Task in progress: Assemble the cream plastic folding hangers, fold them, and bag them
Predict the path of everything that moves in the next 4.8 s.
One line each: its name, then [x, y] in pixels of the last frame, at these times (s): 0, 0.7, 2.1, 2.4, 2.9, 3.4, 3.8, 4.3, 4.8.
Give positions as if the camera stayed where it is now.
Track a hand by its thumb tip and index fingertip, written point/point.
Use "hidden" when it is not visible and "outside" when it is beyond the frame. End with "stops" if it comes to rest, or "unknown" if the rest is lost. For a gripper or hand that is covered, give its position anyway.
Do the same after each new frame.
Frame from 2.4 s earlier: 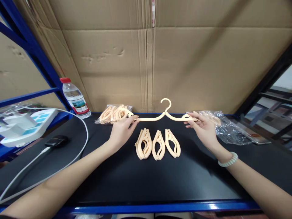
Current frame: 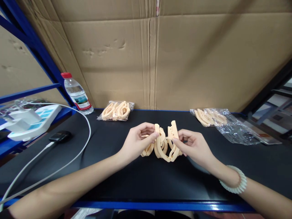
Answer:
cream folding hanger: [167, 145] [166, 148] [161, 140] [161, 142] [161, 143] [161, 142] [160, 125] [161, 117] [161, 117]
cream folding hanger: [179, 149] [179, 149] [179, 149] [179, 149] [179, 149] [173, 131] [170, 122] [170, 117] [170, 117]
cream folding hanger: [147, 148] [147, 148] [147, 148] [147, 148] [147, 148] [148, 135] [149, 121] [150, 117] [150, 117]
left hand: [161, 134]/[158, 132] [162, 138]/[160, 137] [168, 125]/[168, 124] [165, 130]/[165, 129] [161, 136]/[162, 130] [158, 158]/[162, 139] [158, 137]/[161, 124] [150, 146]/[157, 131] [147, 150]/[153, 140]
right hand: [171, 140]/[176, 145] [168, 147]/[171, 151] [189, 119]/[186, 124] [189, 120]/[185, 125] [182, 130]/[179, 128] unknown

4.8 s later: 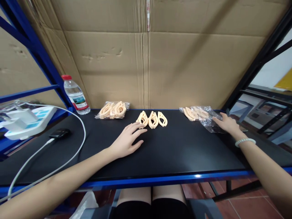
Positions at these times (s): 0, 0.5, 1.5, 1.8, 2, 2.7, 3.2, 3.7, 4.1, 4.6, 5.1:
cream folding hanger: [162, 119] [162, 119] [162, 119] [162, 119] [162, 119] [162, 119] [165, 116] [174, 122] [183, 138] [189, 152] [199, 143]
clear plastic bag: [213, 122] [213, 122] [212, 118] [207, 103] [187, 93] [154, 139] stops
left hand: [142, 140]/[147, 132] [150, 135]/[151, 120] [146, 139]/[152, 125] [145, 137]/[150, 124] [144, 131]/[145, 117] [144, 135]/[147, 120] [151, 159]/[160, 142] [152, 153]/[158, 141] [152, 152]/[158, 142] [152, 154]/[158, 144] [149, 148]/[151, 148]
right hand: [212, 117]/[219, 114] [165, 127]/[163, 115] [204, 124]/[209, 119] [217, 110]/[217, 115] [189, 112]/[187, 111] [163, 109]/[159, 109] [173, 114]/[167, 114] [183, 128]/[177, 124] [197, 159]/[188, 142] [214, 181]/[199, 166] [226, 168]/[218, 154]

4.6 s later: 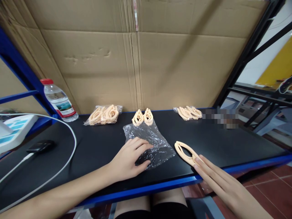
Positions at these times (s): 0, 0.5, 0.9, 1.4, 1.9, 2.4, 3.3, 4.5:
cream folding hanger: [148, 116] [148, 116] [148, 116] [148, 116] [148, 116] [148, 116] [148, 116] [156, 120]
cream folding hanger: [186, 153] [195, 144] [164, 156] [153, 142] [155, 132] stops
clear plastic bag: [150, 144] [150, 144] [148, 139] [152, 139] [150, 141] [149, 143] [159, 149] [159, 149]
left hand: [148, 160]/[154, 149] [145, 154]/[147, 153] [141, 150]/[150, 144] [146, 157]/[156, 142] [146, 162]/[159, 142] [150, 168]/[162, 148] [149, 170]/[160, 149] unknown
right hand: [212, 182]/[197, 168] [223, 168]/[214, 155] [195, 184]/[176, 171] [165, 160]/[157, 153] [159, 149]/[155, 141] [157, 156]/[159, 140] [154, 111]/[143, 110] [164, 118]/[161, 117]

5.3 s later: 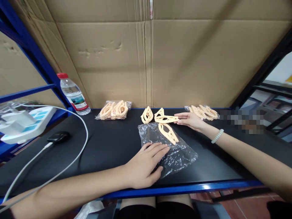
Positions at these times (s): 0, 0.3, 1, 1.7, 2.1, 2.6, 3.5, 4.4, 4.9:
cream folding hanger: [167, 119] [168, 119] [199, 137] [151, 139] [151, 139] [155, 142] [153, 144] [150, 137] [147, 134]
clear plastic bag: [169, 149] [169, 149] [168, 148] [164, 145] [164, 145] [163, 148] [162, 146] [165, 143] [164, 144]
right hand: [177, 122]/[174, 116] [177, 124]/[175, 117] [221, 149]/[219, 136] [165, 163]/[155, 150] [171, 162]/[156, 151] [172, 156]/[158, 149] [174, 155]/[161, 152] [158, 170]/[154, 157] [154, 173]/[150, 156]

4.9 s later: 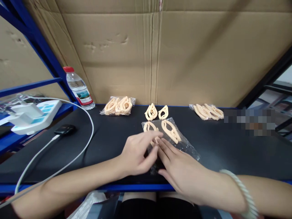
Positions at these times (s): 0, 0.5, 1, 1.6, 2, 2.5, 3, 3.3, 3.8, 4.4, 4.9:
cream folding hanger: [163, 113] [163, 113] [167, 114] [191, 132] [203, 145] [207, 154] [201, 157] [200, 156] [208, 162] [184, 163] [170, 128]
clear plastic bag: [170, 141] [173, 148] [173, 148] [173, 148] [173, 148] [173, 148] [173, 148] [173, 148] [174, 145] [173, 145] [168, 143]
left hand: [154, 146]/[163, 135] [158, 148]/[162, 133] [158, 147]/[163, 128] [157, 139]/[162, 127] [160, 144]/[168, 134] [207, 208]/[211, 188] [201, 194]/[210, 183] [199, 194]/[208, 183] [170, 162]/[176, 157] [164, 145]/[165, 149] [165, 145]/[167, 148]
right hand: [159, 169]/[154, 152] [179, 114]/[172, 113] [174, 112]/[166, 110] [206, 152]/[196, 137] [219, 177]/[211, 155] [223, 187]/[213, 166] [220, 188]/[208, 174] [215, 188]/[207, 176] [233, 204]/[213, 185] [213, 202]/[190, 182] [179, 139]/[175, 130]

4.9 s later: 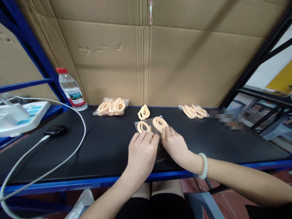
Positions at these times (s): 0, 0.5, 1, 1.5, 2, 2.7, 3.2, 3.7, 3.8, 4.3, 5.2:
cream folding hanger: [144, 112] [144, 112] [144, 113] [150, 115] [157, 115] [163, 116] [185, 144] [148, 131] [146, 129] [143, 131] [143, 131]
clear plastic bag: [157, 137] [163, 137] [163, 140] [162, 139] [162, 139] [163, 139] [161, 138] [165, 135] [162, 135] [155, 142] [152, 141]
left hand: [155, 139]/[157, 142] [152, 149]/[156, 148] [142, 149]/[147, 151] [143, 150]/[148, 152] [143, 150]/[148, 152] [142, 149]/[148, 151] [146, 146]/[151, 146] [149, 145]/[154, 145] [147, 146]/[153, 146] [143, 150]/[145, 143] [141, 143]/[144, 146]
right hand: [168, 135]/[165, 127] [184, 146]/[176, 141] [151, 108]/[141, 107] [156, 115]/[153, 113] [162, 112]/[161, 111] [172, 118]/[170, 114] [217, 165]/[206, 154] [154, 144]/[150, 142] [152, 144]/[148, 140] [163, 138]/[163, 142] [155, 143]/[146, 138]

